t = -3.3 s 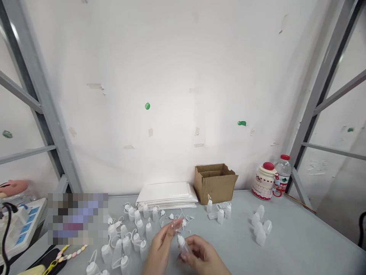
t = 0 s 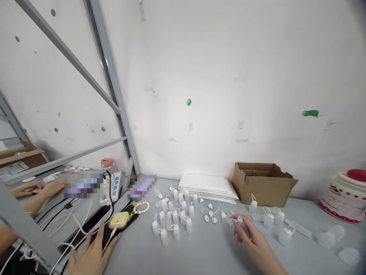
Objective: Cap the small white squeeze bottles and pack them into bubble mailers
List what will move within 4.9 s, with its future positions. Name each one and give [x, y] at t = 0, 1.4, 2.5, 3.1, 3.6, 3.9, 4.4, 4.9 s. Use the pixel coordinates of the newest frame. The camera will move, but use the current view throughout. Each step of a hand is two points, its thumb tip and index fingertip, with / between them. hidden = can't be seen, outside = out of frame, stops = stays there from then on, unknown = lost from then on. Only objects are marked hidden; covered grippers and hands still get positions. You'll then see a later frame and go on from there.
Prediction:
yellow case with beaded strap: [119, 221] hidden [117, 241] stops
right hand: [235, 221]/[231, 218] [235, 224]/[232, 221] [240, 222]/[240, 212] [234, 222]/[233, 220] [237, 226]/[225, 216] [238, 228]/[227, 222] [239, 226]/[231, 219] [236, 227]/[234, 226]

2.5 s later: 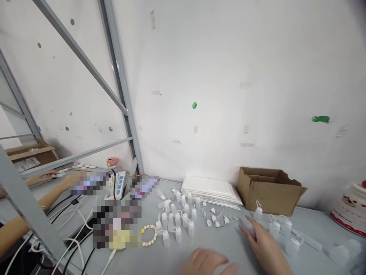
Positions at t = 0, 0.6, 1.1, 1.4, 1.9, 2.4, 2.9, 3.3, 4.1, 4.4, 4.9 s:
small white squeeze bottle: [248, 227] [243, 230] [240, 234] [242, 236] [246, 234] [250, 236] [249, 241] [253, 239] [237, 241] [239, 238] [237, 235]
thin white tether with tip cap: hidden hidden hidden hidden hidden hidden [235, 237] [232, 225] [236, 224] [233, 222] [227, 222]
left hand: [222, 269]/[229, 262] [231, 240]/[232, 225] [221, 232]/[219, 229] [219, 231]/[219, 232] [220, 232]/[221, 230] [228, 235]/[228, 222] [239, 237]/[233, 235] [229, 225]/[227, 228] [229, 226]/[228, 225] [232, 226]/[231, 225] [228, 223]/[228, 221]
right hand: [244, 228]/[244, 218] [238, 229]/[237, 226] [241, 232]/[229, 221] [242, 235]/[231, 228] [243, 233]/[235, 225] [240, 233]/[238, 232] [232, 232]/[232, 237] [237, 228]/[232, 229] [228, 240]/[223, 231] [232, 237]/[232, 218] [233, 238]/[228, 223]

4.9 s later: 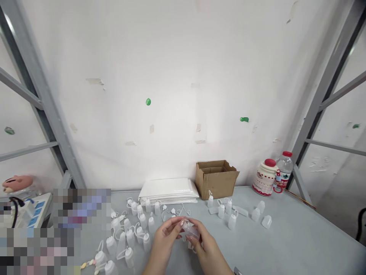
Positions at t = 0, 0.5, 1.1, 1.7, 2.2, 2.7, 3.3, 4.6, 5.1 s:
small white squeeze bottle: [192, 230] [191, 229] [191, 235] [190, 235] [190, 235] [188, 235] stops
thin white tether with tip cap: [183, 221] [184, 213] [177, 225] [182, 214] [183, 213] [180, 217] [182, 213] stops
right hand: [189, 235]/[186, 221] [189, 232]/[187, 227] [187, 237]/[187, 231] [186, 238]/[186, 235] [185, 238]/[188, 245] [182, 238]/[188, 249] [182, 237]/[185, 248] [184, 237]/[184, 250] [187, 234]/[184, 252]

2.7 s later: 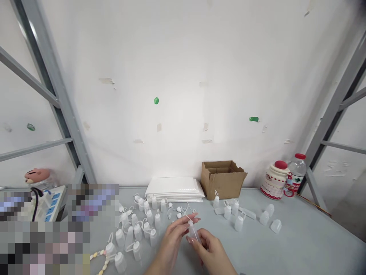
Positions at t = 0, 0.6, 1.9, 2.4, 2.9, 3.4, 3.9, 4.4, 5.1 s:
left hand: [188, 223]/[195, 215] [187, 225]/[195, 222] [187, 226]/[196, 223] [187, 225]/[196, 219] [186, 225]/[196, 219] [187, 226]/[196, 224] [191, 225]/[193, 213] [188, 218]/[194, 220] [189, 219]/[193, 222]
right hand: [188, 235]/[194, 247] [189, 235]/[191, 246] [190, 235]/[190, 248] [194, 232]/[190, 250] [195, 232]/[190, 251] [195, 234]/[191, 253] [192, 234]/[192, 240] [191, 239]/[190, 241] [198, 234]/[191, 250]

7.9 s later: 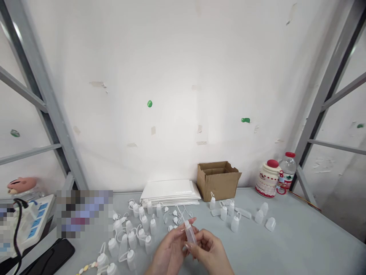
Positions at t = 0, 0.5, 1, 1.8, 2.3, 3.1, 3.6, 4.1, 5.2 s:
small white squeeze bottle: [190, 236] [190, 233] [178, 228] [182, 231] [188, 236] [190, 243] [191, 240] [192, 241] [188, 237]
thin white tether with tip cap: [181, 215] [181, 214] [171, 214] [171, 225] [197, 241] hidden hidden hidden [196, 242]
white nozzle cap: hidden hidden [194, 248] [203, 214] [198, 230] [198, 239] [198, 236] [198, 235] [196, 231]
left hand: [184, 227]/[194, 221] [180, 220]/[193, 219] [176, 214]/[176, 211] [182, 219]/[174, 224] [193, 238]/[187, 234] [192, 248]/[192, 244] [193, 243]/[193, 241] [191, 244]/[197, 239] [191, 238]/[190, 238]
right hand: [187, 241]/[192, 246] [187, 241]/[191, 244] [195, 236]/[195, 233] [203, 211]/[203, 215] [197, 231]/[198, 229] [202, 237]/[199, 241] [200, 239]/[194, 235] [199, 233]/[200, 239] [201, 233]/[193, 229]

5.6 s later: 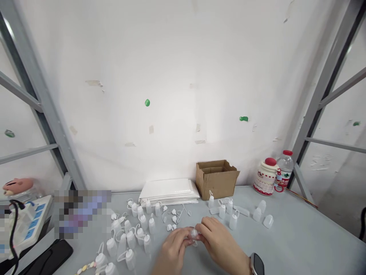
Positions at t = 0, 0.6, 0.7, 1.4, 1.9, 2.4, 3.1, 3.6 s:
small white squeeze bottle: [188, 237] [191, 239] [191, 239] [185, 228] [190, 235] stops
thin white tether with tip cap: hidden hidden hidden [190, 211] [199, 219] [201, 223] stops
white nozzle cap: [194, 233] [194, 235] [195, 235] [188, 221] [193, 229] stops
left hand: [186, 239]/[195, 237] [186, 241]/[196, 237] [187, 244]/[196, 239] [184, 229]/[186, 221] [191, 237]/[193, 229] stops
right hand: [201, 233]/[198, 238] [192, 222]/[199, 242] [192, 222]/[200, 244] [206, 211]/[201, 210] [206, 214]/[202, 211] [204, 214]/[203, 220] [201, 218]/[199, 223] [201, 219]/[200, 225]

